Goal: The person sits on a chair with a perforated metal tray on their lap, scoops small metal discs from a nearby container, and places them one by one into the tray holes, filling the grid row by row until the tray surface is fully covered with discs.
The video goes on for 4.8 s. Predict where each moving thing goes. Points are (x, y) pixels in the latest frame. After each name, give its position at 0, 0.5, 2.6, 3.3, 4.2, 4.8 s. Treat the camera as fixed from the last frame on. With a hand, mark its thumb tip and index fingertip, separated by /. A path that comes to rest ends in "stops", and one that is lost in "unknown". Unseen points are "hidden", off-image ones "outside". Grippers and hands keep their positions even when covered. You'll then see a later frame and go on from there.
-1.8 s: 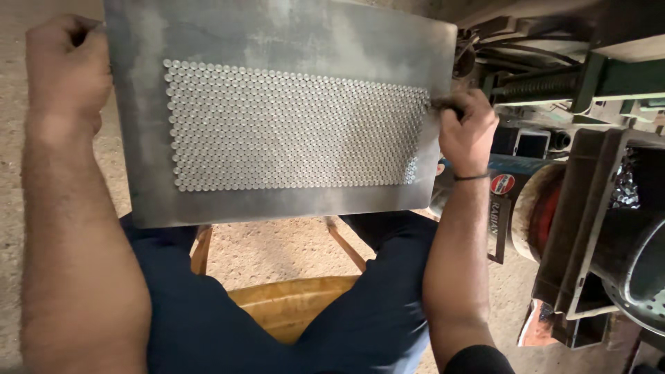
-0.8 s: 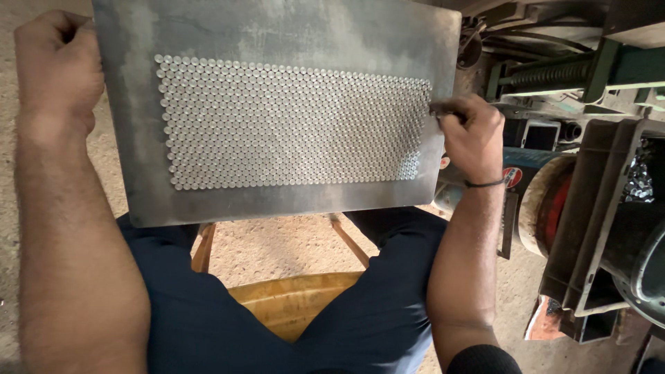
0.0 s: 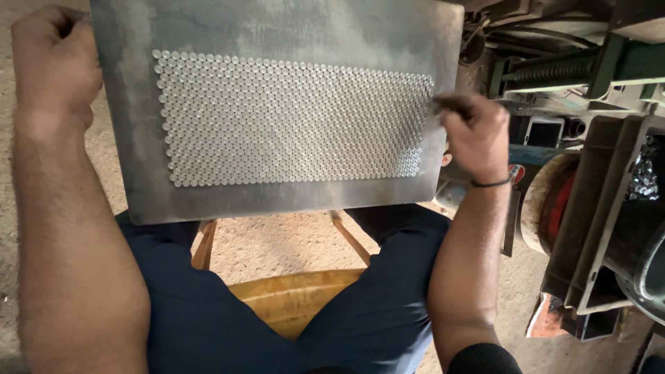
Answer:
handful of small metal discs: hidden hidden hidden (283, 29) (301, 31) (301, 31)
left hand: (92, 18)/(102, 32) (91, 18)/(101, 30) outside (274, 19)/(270, 14) (277, 17)/(271, 12) (268, 21)/(263, 11)
right hand: (455, 108)/(444, 92) outside (623, 96)/(613, 62) (285, 38)/(274, 18) (345, 25)/(342, 13) (357, 17)/(354, 1)

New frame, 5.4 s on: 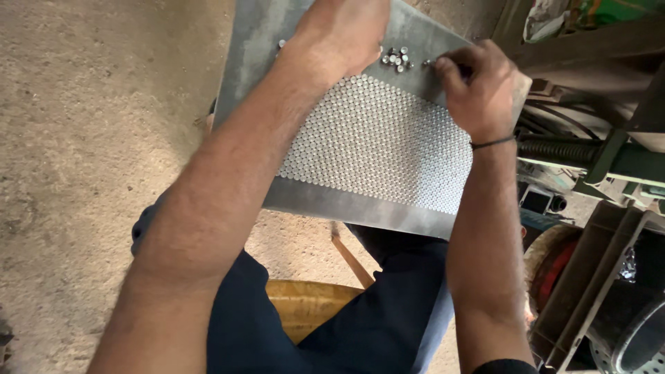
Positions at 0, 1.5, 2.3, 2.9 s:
handful of small metal discs: (397, 59) (406, 56) (421, 64) (423, 64)
left hand: (368, 45)/(367, 32) (380, 35)/(383, 19) (385, 40)/(387, 21) (379, 43)/(384, 34)
right hand: (446, 61)/(449, 59) (423, 48)/(432, 48) (461, 54)/(462, 43) (456, 46)/(455, 43)

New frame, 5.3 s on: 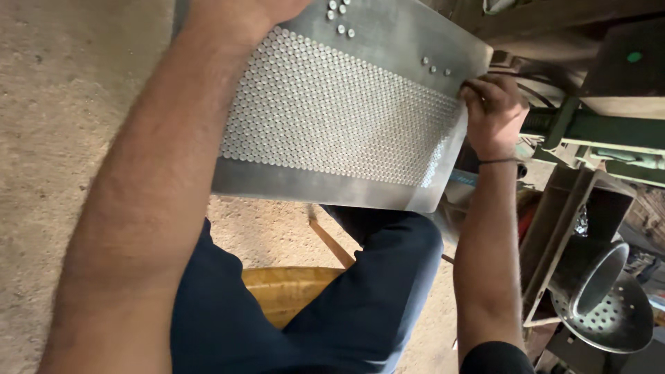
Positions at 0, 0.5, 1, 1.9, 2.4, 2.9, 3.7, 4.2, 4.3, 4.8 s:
handful of small metal discs: (462, 97) (458, 132) (449, 141) (447, 150) (448, 152) (443, 167) (444, 169) (442, 171) stops
right hand: (467, 88)/(470, 82) (465, 136)/(464, 127) (456, 149)/(453, 138) (461, 160)/(453, 146) (463, 164)/(453, 150) (460, 168)/(451, 156) (460, 173)/(448, 155) (462, 173)/(448, 157) (459, 173)/(446, 160) (455, 174)/(444, 161)

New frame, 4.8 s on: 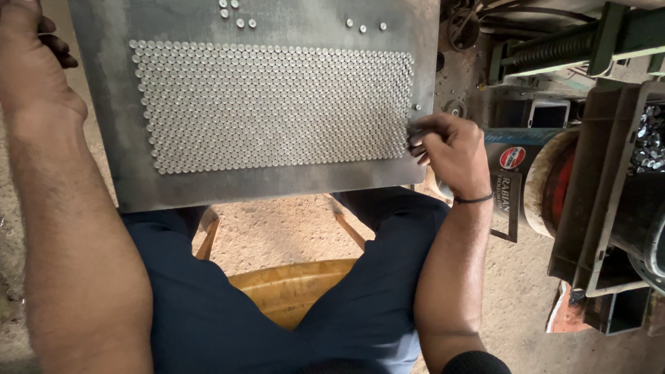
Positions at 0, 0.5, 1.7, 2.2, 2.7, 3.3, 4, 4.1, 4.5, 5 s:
handful of small metal discs: (410, 140) hidden (407, 156) (406, 159) (402, 159) (404, 155) hidden hidden hidden hidden
bunch of three small metal discs: (365, 26) (365, 26) (365, 26) (365, 26) (365, 26) (365, 26) (365, 26) (365, 26) (351, 25) (424, 50)
left hand: (29, 8)/(39, 8) (30, 5)/(43, 9) (44, 2)/(52, 23) (47, 3)/(53, 16) (52, 7)/(61, 25) (54, 6)/(63, 14) outside/(60, 17) outside/(60, 13) outside/(55, 7) outside/(50, 5)
right hand: (430, 135)/(415, 123) (428, 110)/(430, 98) (412, 163)/(418, 150) (409, 165)/(416, 152) (404, 163)/(416, 152) (405, 163)/(416, 145) (395, 34)/(397, 16) (388, 25)/(386, 6) (363, 27)/(357, 14) (433, 51)/(430, 39)

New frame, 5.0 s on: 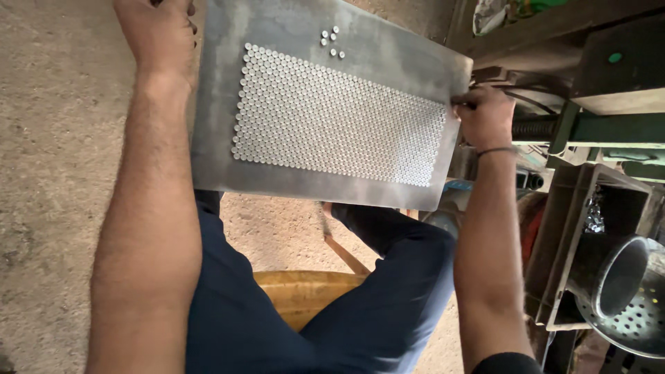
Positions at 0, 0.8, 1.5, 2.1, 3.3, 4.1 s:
bunch of three small metal discs: (453, 106) (451, 113) (451, 117) (450, 123) hidden hidden
bunch of six small metal discs: (331, 43) (331, 43) (331, 43) (331, 43) (331, 43) (394, 49)
right hand: (457, 108)/(456, 98) (457, 118)/(461, 104) (460, 121)/(459, 109) (461, 127)/(456, 111) (349, 47)/(350, 16) (396, 47)/(391, 41)

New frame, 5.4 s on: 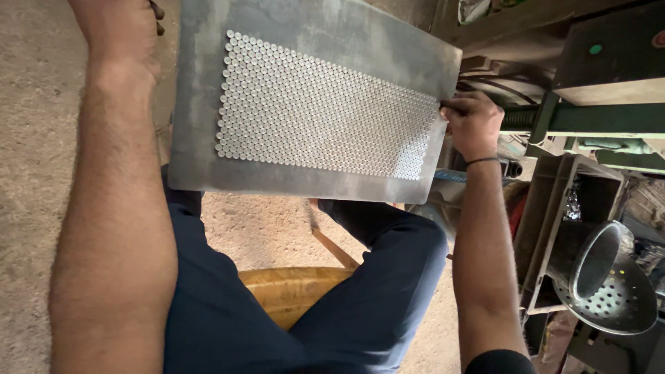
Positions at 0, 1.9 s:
bunch of six small metal discs: (443, 109) (440, 137)
right hand: (443, 111)/(449, 100) (443, 129)/(445, 122)

